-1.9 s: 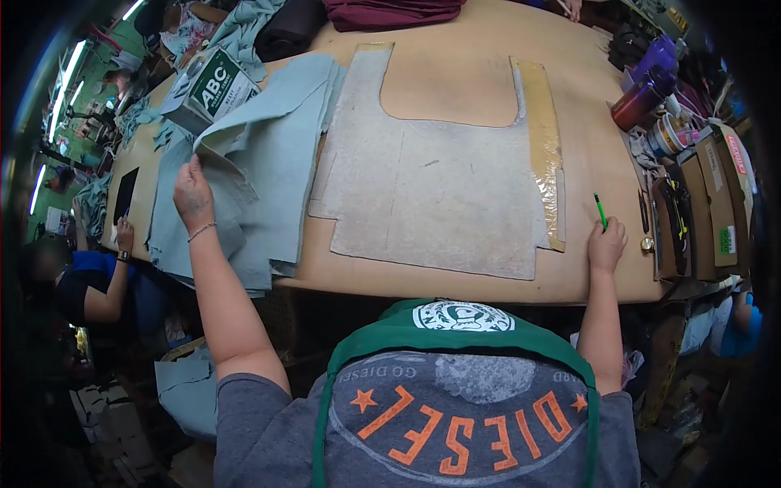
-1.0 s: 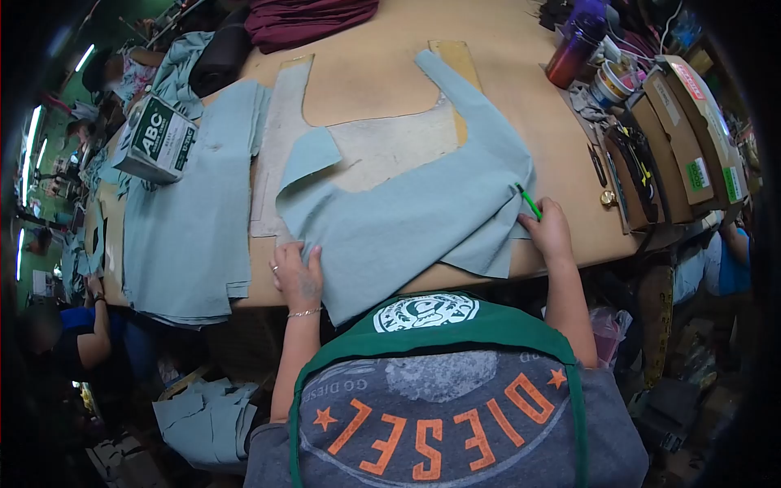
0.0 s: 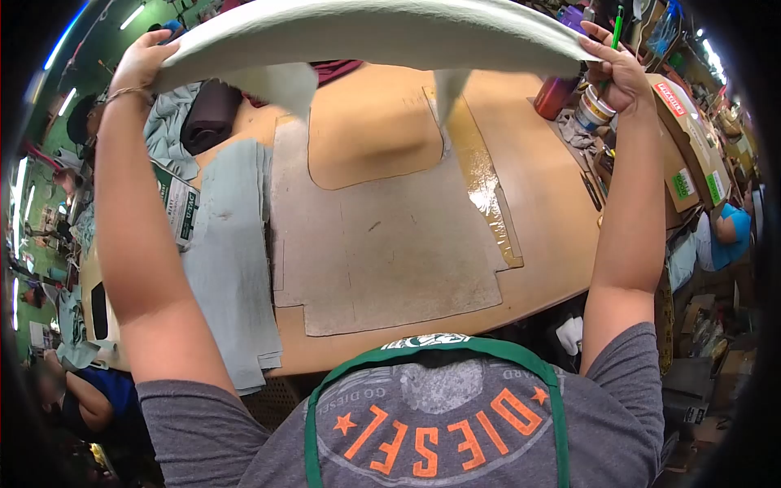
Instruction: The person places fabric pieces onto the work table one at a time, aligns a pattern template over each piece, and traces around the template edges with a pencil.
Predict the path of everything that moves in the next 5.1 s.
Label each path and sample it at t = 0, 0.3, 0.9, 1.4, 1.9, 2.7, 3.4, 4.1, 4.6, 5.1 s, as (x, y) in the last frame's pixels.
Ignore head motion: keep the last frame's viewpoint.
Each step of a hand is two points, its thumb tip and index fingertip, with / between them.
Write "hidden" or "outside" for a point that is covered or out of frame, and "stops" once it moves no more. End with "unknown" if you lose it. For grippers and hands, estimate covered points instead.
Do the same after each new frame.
light blue U-shaped fabric piece: (378, 30) (379, 151) (397, 179) (395, 191) (399, 248) (399, 248) (399, 248) hidden hidden (418, 239)
U-shaped cardboard pattern template: (388, 244) (388, 244) (388, 244) (388, 244) (388, 244) (388, 244) (456, 121) (473, 130) (484, 128) (573, 168)
green pencil: (616, 32) (535, 147) (534, 180) (518, 203) (542, 242) (530, 221) (517, 173) (563, 155) (549, 141) (686, 92)
left hand: (179, 43)/(172, 36) (215, 160)/(239, 151) (250, 244)/(244, 224) (321, 213)/(293, 191) (288, 300)/(253, 268) (336, 269)/(316, 241) unknown
right hand: (590, 40)/(581, 25) (511, 161)/(513, 148) (510, 197)/(518, 176) (494, 220)/(511, 189) (530, 255)/(545, 235) (522, 235)/(523, 231) (500, 189)/(504, 191) (544, 163)/(544, 161) (536, 153)/(533, 156) (666, 93)/(660, 88)

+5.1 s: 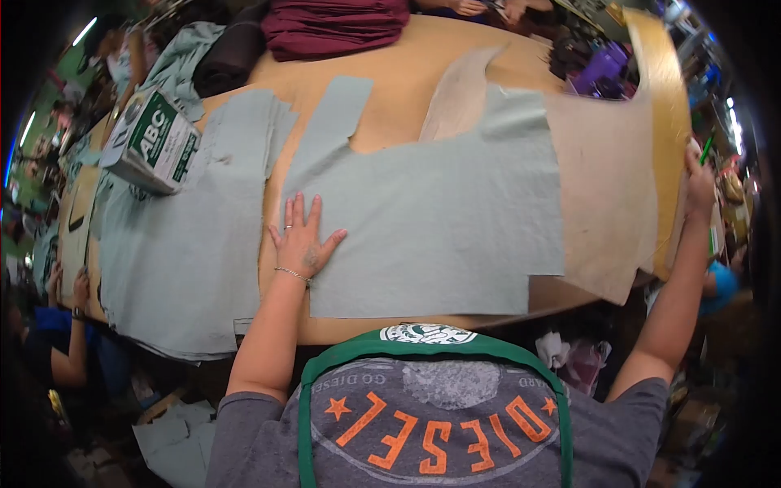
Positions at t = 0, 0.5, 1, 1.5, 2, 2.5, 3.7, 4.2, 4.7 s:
light blue U-shaped fabric piece: (421, 226) (417, 211) (462, 240) (445, 185) (431, 145) stops
U-shaped cardboard pattern template: (598, 189) (664, 213) (690, 269) (658, 310) (637, 331) (642, 391) (453, 230) (430, 219) (429, 218)
green pencil: (705, 151) hidden hidden hidden hidden hidden (583, 209) (538, 186) (533, 183)
left hand: (344, 234)/(315, 199) (424, 240)/(415, 197) (515, 196)/(500, 165) unknown

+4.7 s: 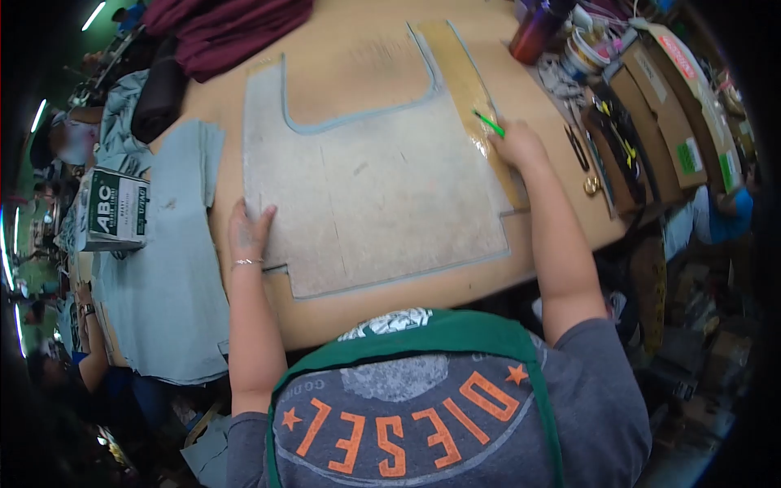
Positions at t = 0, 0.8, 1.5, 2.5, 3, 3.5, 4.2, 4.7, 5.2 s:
U-shaped cardboard pattern template: (381, 193) (370, 192) (379, 195) (374, 197) (373, 192) (371, 192) (385, 194) (377, 192) (360, 189)
green pencil: (491, 124) (502, 125) (513, 127) (512, 139) (512, 138) (510, 136) (501, 140) (507, 140) (570, 138)
left hand: (272, 212)/(241, 198) (272, 224)/(252, 197) (270, 224)/(252, 197) (271, 230)/(245, 199) (271, 230)/(244, 199) (269, 229)/(242, 198) (266, 226)/(241, 195) (267, 228)/(243, 203) (261, 243)/(243, 213)
right hand: (491, 136)/(500, 121) (494, 140)/(501, 113) (500, 157)/(511, 135) (501, 164)/(509, 137) (502, 164)/(509, 136) (501, 164)/(509, 134) (498, 163)/(506, 137) (499, 161)/(505, 139) (545, 131)/(540, 127)

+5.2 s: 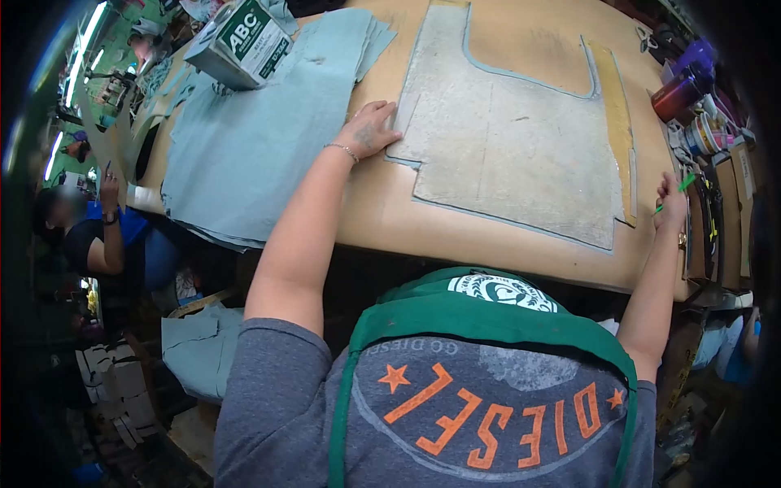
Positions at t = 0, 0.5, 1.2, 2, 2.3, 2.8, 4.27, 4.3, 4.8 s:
green pencil: (679, 190) (444, 153) (463, 155) (463, 151) (467, 204) (481, 204) (481, 206) (491, 207) (662, 265)
left hand: (398, 135)/(391, 103) (398, 151)/(413, 107) (403, 160)/(413, 109) (401, 150)/(413, 110) (412, 148)/(428, 111) (496, 196)/(515, 156) (498, 196)/(513, 152) (498, 196)/(513, 152) (507, 190)/(515, 159)
right hand: (664, 174)/(660, 171) (415, 148)/(422, 151) (430, 152)/(440, 160) (434, 148)/(444, 158) (439, 191)/(448, 200) (453, 197)/(463, 203) (450, 199)/(462, 204) (462, 202)/(474, 206) (650, 243)/(649, 250)

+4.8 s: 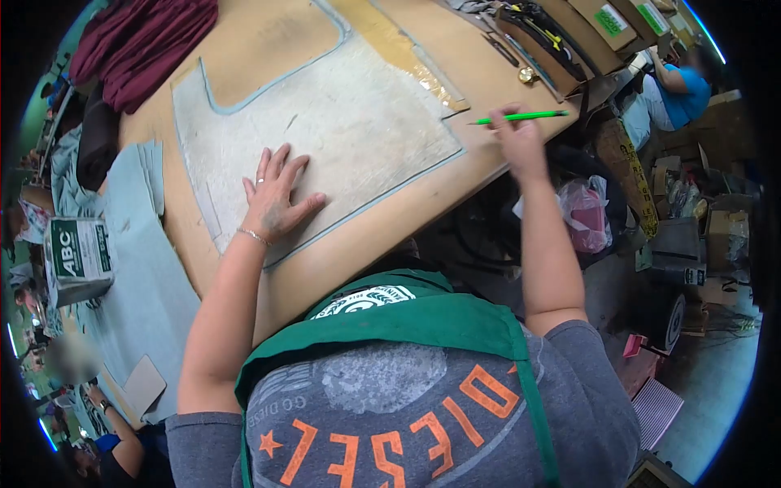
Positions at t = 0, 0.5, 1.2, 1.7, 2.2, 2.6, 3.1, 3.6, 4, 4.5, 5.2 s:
green pencil: (520, 117) (485, 127) (549, 151) (220, 130) (180, 214) (171, 166) (159, 75) (180, 213) (183, 216) (167, 159) (190, 37)
left hand: (322, 195)/(308, 162) (442, 148)/(430, 111) (434, 140)/(422, 108) (265, 201)/(248, 181) (262, 202)/(241, 183) (263, 199)/(239, 178) (258, 197)/(236, 175) (253, 196)/(240, 183) (258, 199)/(247, 188) (258, 197)/(236, 178) (208, 126)/(205, 118)
right hand: (490, 110)/(496, 116) (457, 121)/(464, 123) (512, 152)/(515, 151) (217, 159)/(226, 154) (188, 237)/(195, 226) (175, 189)/(181, 179) (158, 91)/(164, 87) (187, 240)/(193, 230) (192, 246)/(197, 234) (171, 182)/(176, 174) (173, 50)/(181, 51)

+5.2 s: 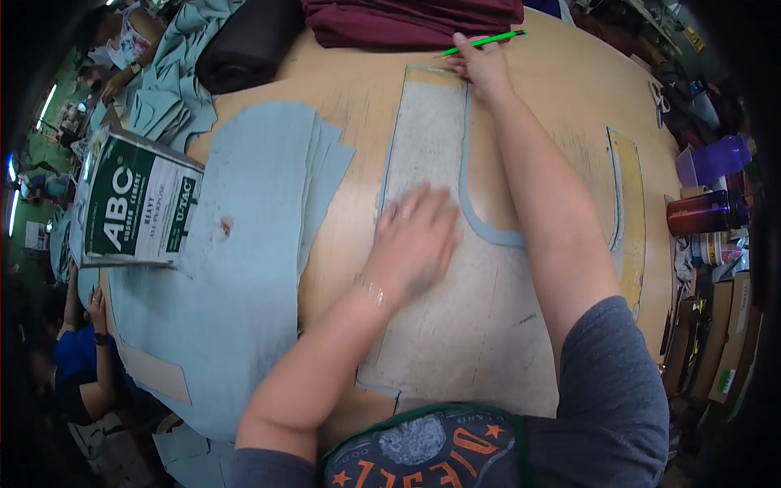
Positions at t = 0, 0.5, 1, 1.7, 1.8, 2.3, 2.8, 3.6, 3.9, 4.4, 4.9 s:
green pencil: (483, 43) (447, 36) (507, 63) (472, 45) (508, 56) (486, 97) (516, 250) (642, 184) (628, 113) (514, 74) (493, 186)
right hand: (452, 35)/(457, 44) (422, 44)/(433, 49) (481, 58)/(489, 66) (444, 49)/(453, 52) (474, 56)/(481, 60) (465, 95)/(476, 94) (485, 239)/(501, 235) (627, 194)/(632, 194) (629, 103)/(628, 108) (486, 70)/(492, 75) (466, 179)/(476, 173)

